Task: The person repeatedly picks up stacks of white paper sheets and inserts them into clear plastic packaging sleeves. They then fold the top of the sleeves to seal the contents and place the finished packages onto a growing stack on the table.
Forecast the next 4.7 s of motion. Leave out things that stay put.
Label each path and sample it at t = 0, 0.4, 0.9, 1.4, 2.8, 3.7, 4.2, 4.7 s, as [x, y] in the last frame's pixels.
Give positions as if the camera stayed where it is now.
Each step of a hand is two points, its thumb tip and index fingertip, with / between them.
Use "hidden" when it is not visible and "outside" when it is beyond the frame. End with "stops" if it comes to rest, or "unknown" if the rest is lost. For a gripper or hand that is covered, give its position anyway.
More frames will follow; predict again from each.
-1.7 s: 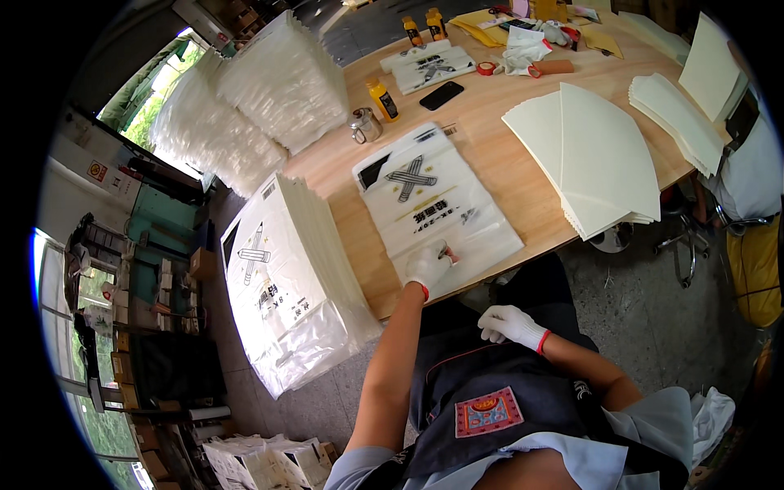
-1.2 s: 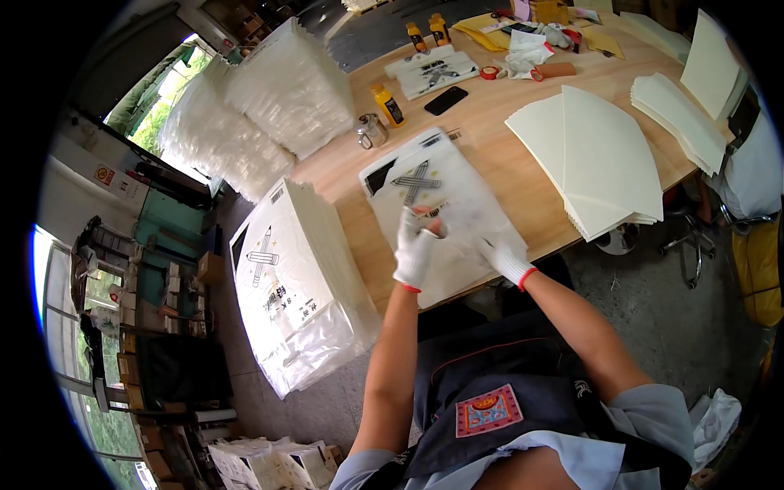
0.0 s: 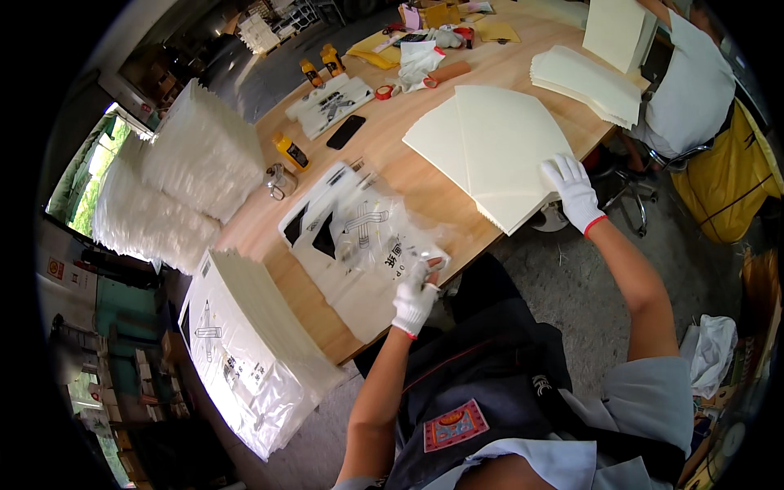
clear printed plastic sleeve: [380, 238] [385, 234] [378, 246] [355, 257] [397, 298] [381, 285] [385, 285] [395, 279]
stack of white paper sheets: [511, 149] [518, 188] [496, 229] [425, 267] [409, 313] [378, 271] [380, 270] [390, 265]
left hand: [434, 276]/[437, 263] [450, 224]/[471, 229] [486, 300]/[465, 256] [321, 258]/[325, 226] [388, 376]/[382, 376] [378, 390]/[371, 390] [471, 368]/[471, 372] [380, 351]/[384, 351]
right hand: [566, 186]/[550, 161] [581, 244]/[566, 223] [513, 248]/[504, 231] [495, 286]/[498, 271] [479, 305]/[495, 307] [434, 282]/[427, 282] [435, 277]/[431, 279] [488, 288]/[485, 289]

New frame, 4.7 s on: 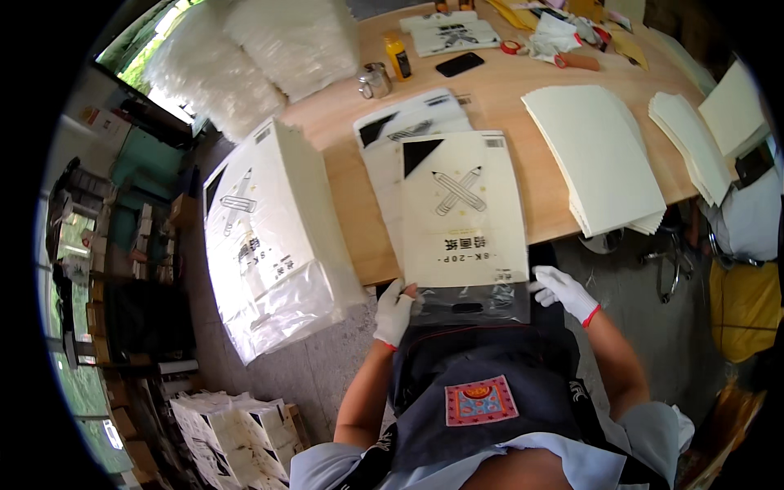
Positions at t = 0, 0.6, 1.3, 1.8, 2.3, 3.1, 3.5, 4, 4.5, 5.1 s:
clear printed plastic sleeve: [462, 224] [244, 246] [254, 239] stops
stack of white paper sheets: [462, 208] [239, 228] [252, 222] stops
clear printed plastic sleeve: [392, 165] [392, 165] [392, 165] [454, 177] [449, 174] [455, 161] [476, 178] [472, 178] [467, 178] [442, 190]
stack of white paper sheets: [594, 156] [594, 156] [594, 156] [594, 156] [594, 156] [594, 156] [594, 156] [599, 154] [545, 220] [534, 213]
left hand: [414, 288]/[416, 290] [206, 325]/[209, 321] [457, 235]/[448, 229] [453, 230]/[446, 230] [435, 203]/[432, 202] [488, 186]/[491, 178] [483, 207]/[487, 204] [528, 205]/[533, 200] [513, 220]/[516, 205] [449, 167]/[445, 149]
right hand: [540, 275]/[533, 274] [295, 248]/[309, 256] [463, 306]/[458, 303] [470, 296]/[464, 293] [455, 221]/[456, 230] [445, 184]/[448, 179] [542, 246]/[540, 233] [599, 229]/[602, 220] [608, 257]/[600, 244] [571, 261]/[582, 260]

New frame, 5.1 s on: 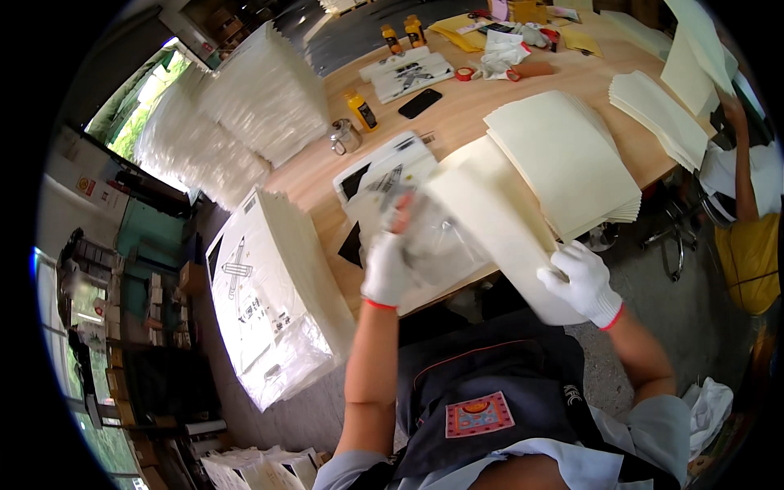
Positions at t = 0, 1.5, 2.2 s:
clear printed plastic sleeve: [410, 233] [443, 287] [444, 267]
stack of white paper sheets: [508, 233] [450, 302] [439, 250]
left hand: [409, 212]/[408, 194] [419, 387]/[411, 390] [416, 372]/[409, 376]
right hand: [547, 272]/[559, 267] [537, 342]/[546, 340] [538, 327]/[539, 330]

